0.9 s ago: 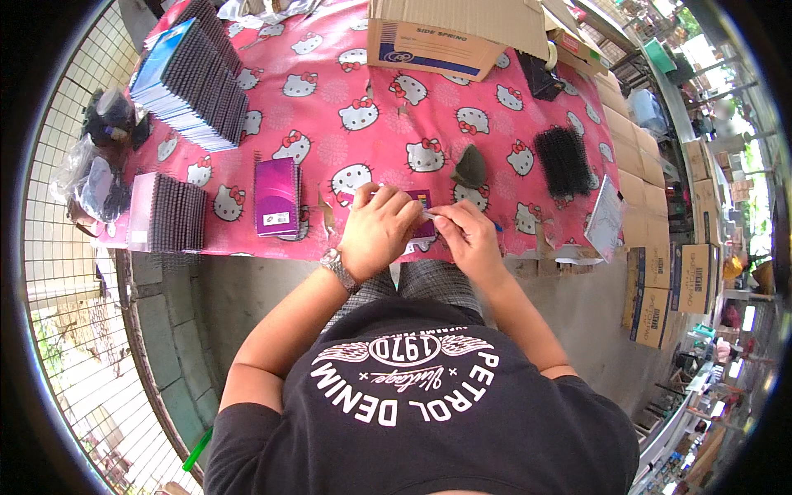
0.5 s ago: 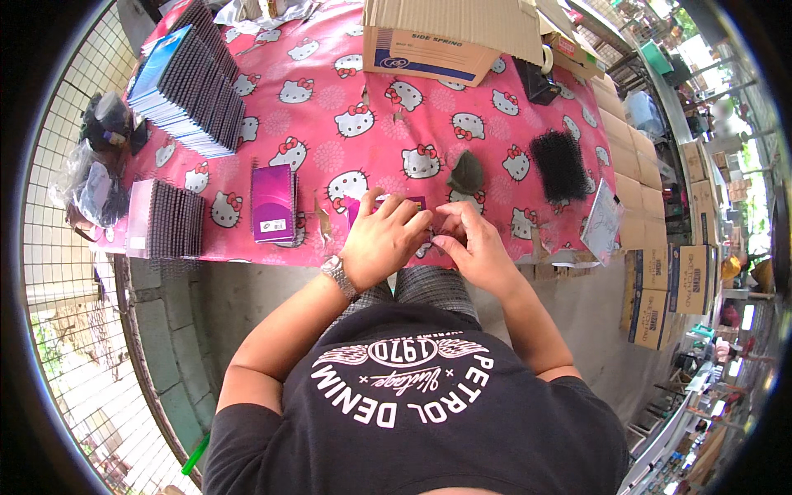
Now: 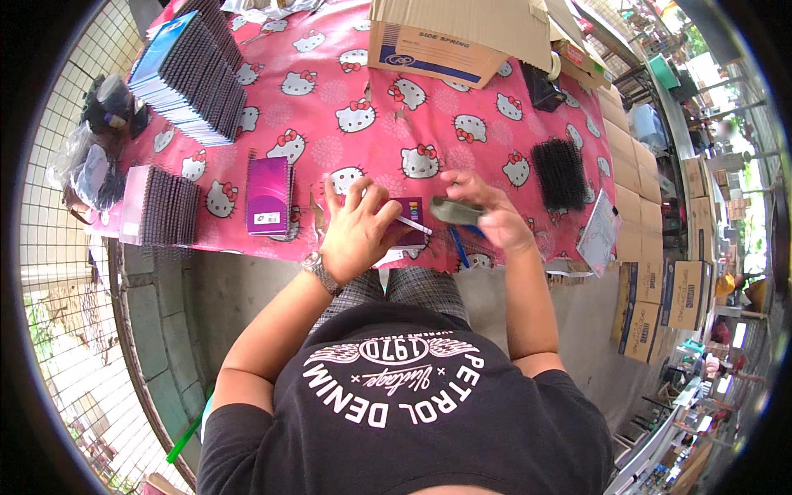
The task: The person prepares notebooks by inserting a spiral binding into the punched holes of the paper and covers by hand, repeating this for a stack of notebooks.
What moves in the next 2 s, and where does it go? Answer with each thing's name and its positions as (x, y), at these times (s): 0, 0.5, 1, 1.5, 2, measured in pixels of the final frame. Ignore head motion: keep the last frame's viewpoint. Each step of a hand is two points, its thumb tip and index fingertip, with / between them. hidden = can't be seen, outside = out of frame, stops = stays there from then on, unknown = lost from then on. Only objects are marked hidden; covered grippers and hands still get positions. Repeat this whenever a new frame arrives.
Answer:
dark gray-green stone: (455, 212) (439, 223) (447, 216) (415, 208) (429, 164)
left hand: (404, 232)/(397, 209) (387, 232)/(393, 201) (383, 223)/(386, 196) (378, 220)/(380, 200) (378, 215)/(376, 194)
right hand: (472, 233)/(449, 201) (472, 227)/(454, 223) (473, 227)/(466, 215) (443, 222)/(434, 213) (440, 186)/(437, 177)

